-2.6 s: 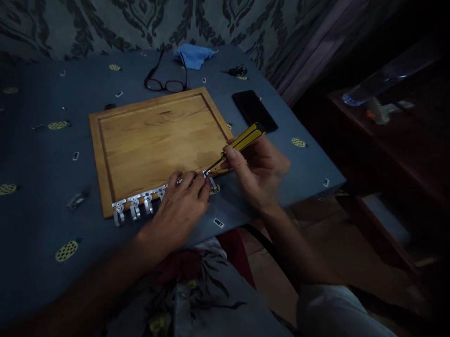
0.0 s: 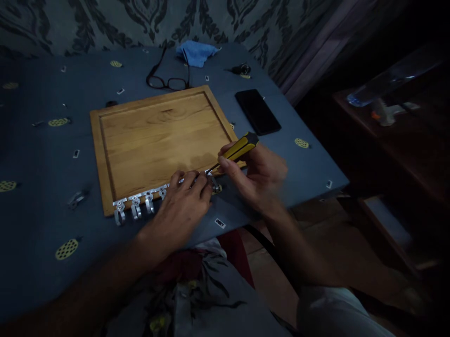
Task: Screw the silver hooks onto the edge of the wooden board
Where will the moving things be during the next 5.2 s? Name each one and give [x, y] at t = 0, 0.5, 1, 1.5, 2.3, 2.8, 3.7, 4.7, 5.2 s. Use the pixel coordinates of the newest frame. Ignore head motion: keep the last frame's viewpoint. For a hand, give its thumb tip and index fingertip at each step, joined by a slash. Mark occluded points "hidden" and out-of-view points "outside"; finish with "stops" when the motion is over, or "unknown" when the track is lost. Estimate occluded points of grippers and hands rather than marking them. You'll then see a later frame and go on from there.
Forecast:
yellow and black screwdriver: [237, 151] [233, 148] [237, 149] [272, 144] [248, 150] [250, 152] [265, 178] [269, 181] [270, 177]
left hand: [207, 196]/[210, 180] [204, 195]/[210, 178] [203, 195]/[210, 180] [203, 196]/[210, 181] [204, 197]/[210, 182] [202, 197]/[208, 187] [211, 189]/[212, 162] [209, 186]/[211, 161] [210, 185]/[212, 163]
right hand: [216, 158]/[220, 162] [212, 159]/[218, 162] [217, 156]/[222, 162] [243, 148]/[241, 144] [227, 155]/[228, 155] [229, 156]/[228, 158] [238, 177]/[238, 178] [239, 184]/[239, 178] unknown

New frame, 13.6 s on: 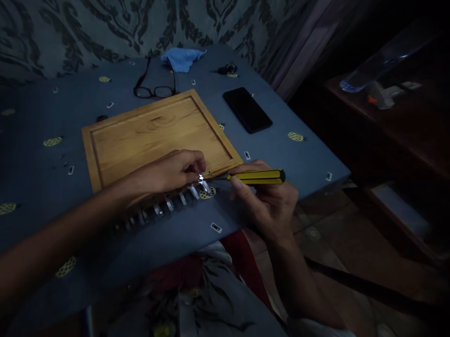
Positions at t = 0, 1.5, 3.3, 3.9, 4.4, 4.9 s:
yellow and black screwdriver: [253, 177] [252, 178] hidden [248, 169] [241, 166] [237, 162]
left hand: [198, 176]/[201, 176] [200, 177]/[203, 173] [205, 192]/[199, 174] stops

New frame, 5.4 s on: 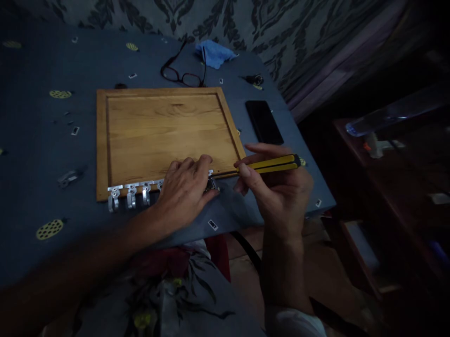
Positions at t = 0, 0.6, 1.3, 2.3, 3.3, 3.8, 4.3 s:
yellow and black screwdriver: [262, 166] [259, 163] [257, 165] [271, 164] [259, 162] [257, 165] [251, 174]
right hand: [235, 163]/[242, 152] [236, 160]/[241, 161] [239, 163]/[246, 159] [257, 156]/[267, 169] [255, 162]/[254, 143] [254, 164]/[253, 153] [245, 177]/[244, 164]

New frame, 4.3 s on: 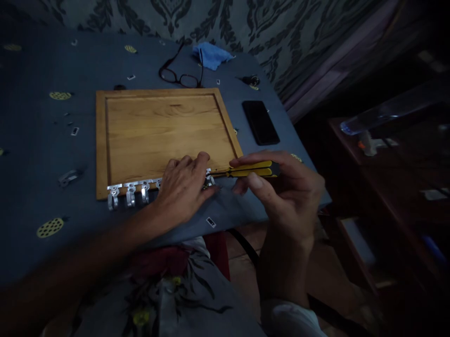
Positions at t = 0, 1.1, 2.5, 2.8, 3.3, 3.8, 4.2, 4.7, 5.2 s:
yellow and black screwdriver: [246, 170] [246, 165] [246, 163] [242, 162] [257, 159] [249, 160] [245, 162] stops
right hand: [240, 174]/[239, 161] [241, 166]/[246, 152] [240, 159]/[246, 148] [239, 163]/[239, 137] [257, 155]/[265, 134] [248, 155]/[255, 134] [235, 161]/[242, 154] [229, 164]/[239, 157] [231, 164]/[240, 158]

